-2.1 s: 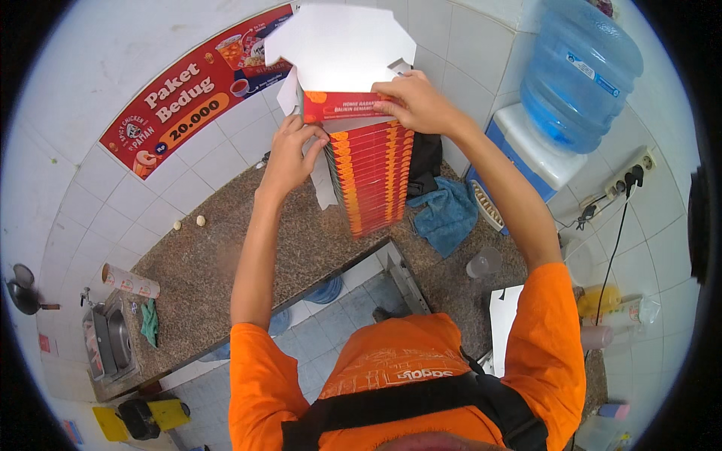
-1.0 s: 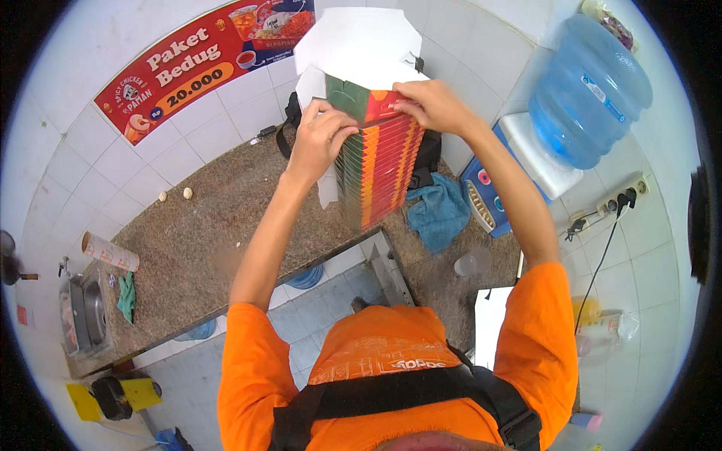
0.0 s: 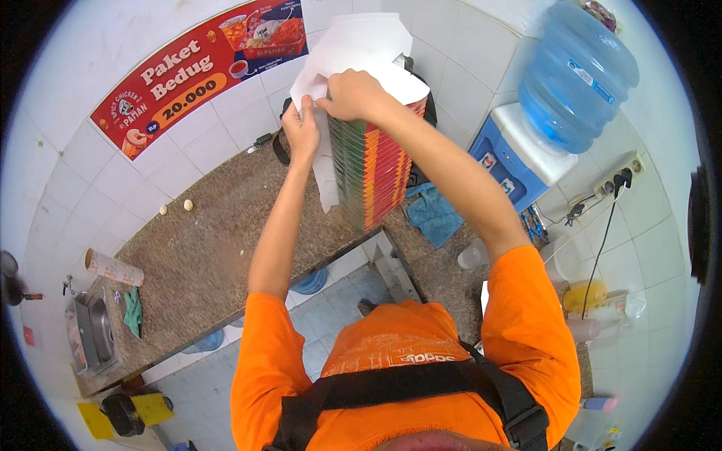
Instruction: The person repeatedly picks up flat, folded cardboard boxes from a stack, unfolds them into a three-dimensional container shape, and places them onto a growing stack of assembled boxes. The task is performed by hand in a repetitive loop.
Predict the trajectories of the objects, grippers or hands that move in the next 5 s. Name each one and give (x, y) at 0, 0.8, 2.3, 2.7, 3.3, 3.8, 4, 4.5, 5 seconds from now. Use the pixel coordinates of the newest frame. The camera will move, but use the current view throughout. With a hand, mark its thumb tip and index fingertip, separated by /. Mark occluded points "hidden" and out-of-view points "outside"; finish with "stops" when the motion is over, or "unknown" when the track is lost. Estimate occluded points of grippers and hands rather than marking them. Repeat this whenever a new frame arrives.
red and green cardboard box: (361, 68) (339, 69) (354, 59) (381, 76) (390, 72) (374, 75) (377, 72) (374, 79) (378, 67)
stack of nested cardboard boxes: (370, 169) (370, 169) (367, 142) (385, 144) (375, 147) (363, 152) (359, 149) (364, 151) (364, 142)
left hand: (305, 96)/(310, 98) (373, 118)/(356, 94) (323, 92)/(319, 80) (348, 112)/(345, 102) (346, 117)/(341, 108) (313, 106)/(314, 104) (320, 94)/(322, 96) (325, 84)/(335, 91) (271, 147)/(278, 148)
right hand: (323, 101)/(340, 94) (385, 103)/(402, 97) (484, 316)/(494, 308) (475, 315)/(485, 320) (375, 192)/(403, 162) (369, 193)/(399, 175) (364, 189)/(396, 175) (366, 191)/(400, 179) (479, 284)/(492, 286)

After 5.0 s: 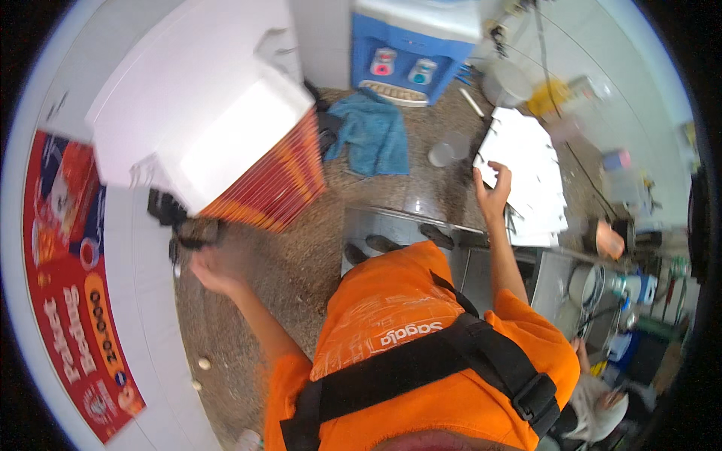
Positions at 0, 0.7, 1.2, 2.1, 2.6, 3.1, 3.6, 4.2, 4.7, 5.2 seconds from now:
red and green cardboard box: hidden (557, 148) (503, 251) (416, 286) (333, 340) (290, 345) (309, 331) (306, 360) (348, 351) (353, 352)
left hand: (194, 259)/(199, 250) (356, 247)/(353, 246) (465, 286)/(472, 259) (413, 291)/(418, 288) (343, 401)/(314, 401) (340, 370)/(308, 379) (331, 367)/(298, 377) (316, 382)/(310, 362) (370, 379)/(349, 369) (385, 370)/(384, 358)
right hand: (474, 175)/(486, 167) (573, 172)/(575, 172) (543, 265)/(540, 258) (404, 274)/(409, 268) (356, 295)/(368, 293) (326, 352)/(305, 347) (327, 354)/(315, 342) (374, 351)/(344, 361) (379, 361)/(374, 358) (374, 342)/(365, 348)

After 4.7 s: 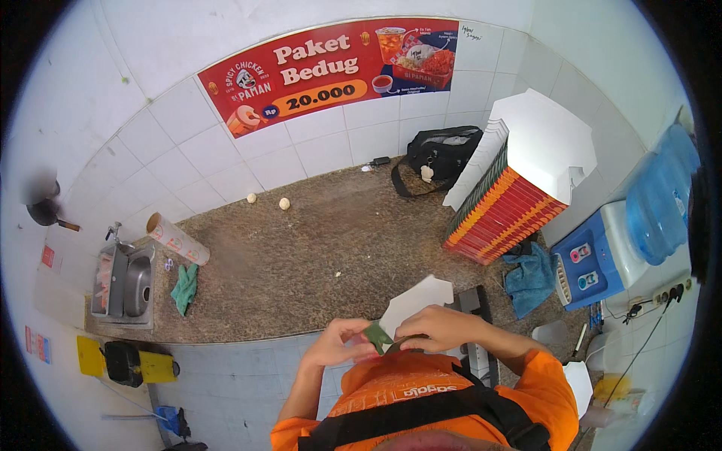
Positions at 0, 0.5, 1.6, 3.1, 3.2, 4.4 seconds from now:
red and green cardboard box: (404, 318) (378, 333) (367, 342) (393, 307) (391, 305) (387, 349)
left hand: (370, 353)/(377, 329) (365, 370)/(370, 367) (358, 354)/(362, 357) (379, 320)/(357, 292) (379, 320)/(356, 293) (355, 354)/(356, 323)
right hand: (408, 347)/(405, 343) (402, 344)/(392, 340) (377, 341)/(379, 341) (389, 319)/(389, 314) (388, 320)/(387, 314) (420, 327)/(407, 311)

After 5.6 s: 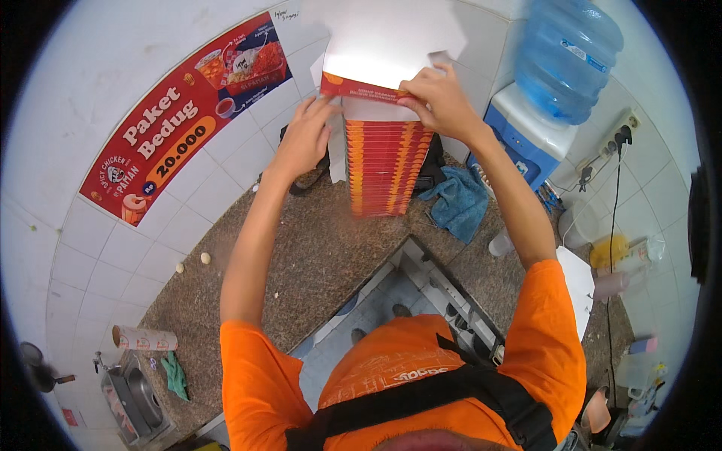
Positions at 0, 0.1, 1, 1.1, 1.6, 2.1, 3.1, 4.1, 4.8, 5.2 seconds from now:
stack of nested cardboard boxes: (381, 163) (381, 163) (368, 181) (364, 179) (326, 187) (268, 170) (268, 170) (365, 169) stops
red and green cardboard box: (378, 62) (375, 65) (369, 105) (366, 102) (364, 98) (358, 83) (360, 90) (361, 81) stops
left hand: (333, 126)/(336, 107) (338, 120)/(343, 105) (358, 149)/(356, 143) (360, 148)/(357, 143) (364, 146)/(361, 143) (321, 100)/(324, 100) (382, 139)/(378, 119) (347, 133)/(339, 125) (346, 130)/(336, 128) (348, 131)/(345, 113)
right hand: (402, 103)/(401, 94) (404, 109)/(402, 98) (413, 119)/(404, 110) (414, 119)/(406, 108) (399, 133)/(397, 121) (346, 95)/(362, 93) (411, 112)/(424, 114) (407, 123)/(406, 117) (401, 124)/(407, 116) (398, 116)/(398, 101)

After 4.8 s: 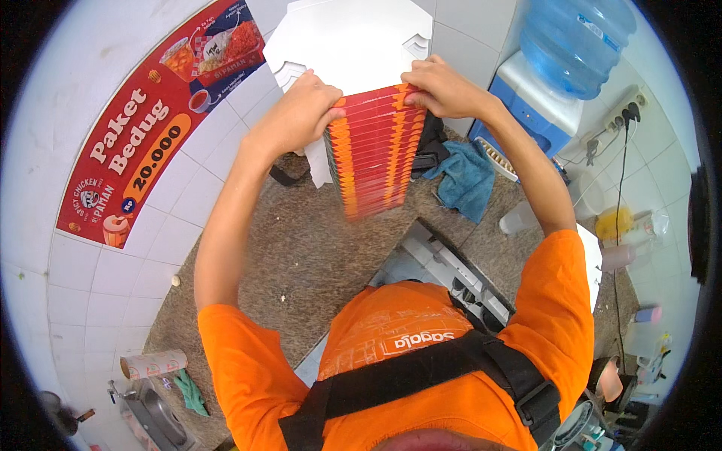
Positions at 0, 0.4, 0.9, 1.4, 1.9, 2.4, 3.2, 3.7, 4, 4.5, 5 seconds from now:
red and green cardboard box: hidden hidden (577, 280) (574, 287) (574, 285) (568, 289) (637, 238) (347, 303) (323, 337) (325, 347) (328, 344)
left hand: (345, 112)/(332, 111) (349, 113)/(343, 91) (307, 220)/(294, 213) (383, 287)/(382, 281) (386, 291)/(386, 288) (399, 292)/(396, 288) (421, 291)/(417, 288) (442, 343)/(445, 314) (393, 332)/(393, 316) (381, 318)/(389, 323) (379, 316)/(385, 316)
right hand: (407, 100)/(414, 91) (407, 91)/(406, 73) (569, 244)/(577, 246) (555, 288)/(559, 286) (553, 288)/(560, 283) (576, 286)/(576, 303) (625, 260)/(637, 252) (444, 306)/(437, 294) (428, 315)/(412, 308) (377, 316)/(373, 308) (381, 295)/(390, 295)

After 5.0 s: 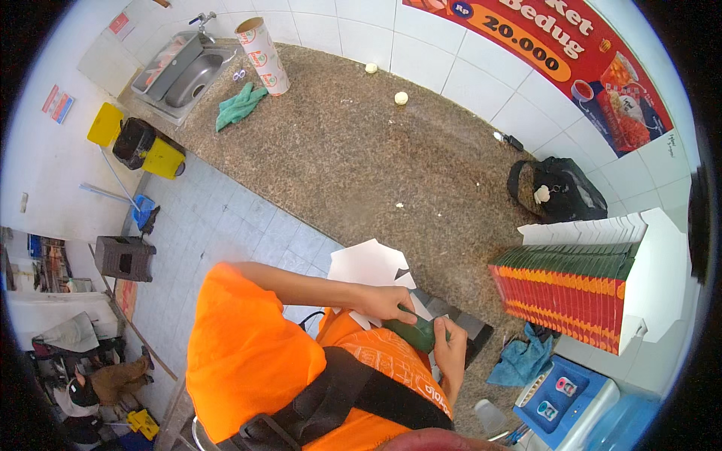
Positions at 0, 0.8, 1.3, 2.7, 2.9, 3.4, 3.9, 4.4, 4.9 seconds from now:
red and green cardboard box: (381, 282) (402, 291) (491, 237) (467, 262) (464, 272) (450, 260) (448, 277) (448, 282) (439, 284)
left hand: (414, 324)/(408, 325) (430, 288)/(431, 281) (454, 278)/(457, 233) (429, 250)/(438, 205) (441, 264)/(448, 209) (403, 233)/(412, 250) (426, 275)/(448, 259) (409, 314)/(409, 311) (407, 288)/(408, 294)
right hand: (436, 321)/(433, 327) (439, 313)/(441, 318) (438, 298)/(446, 270) (430, 257)/(450, 240) (432, 261)/(445, 242) (454, 349)/(459, 315) (440, 316)/(442, 310) (436, 314)/(440, 305) (472, 318)/(480, 314)

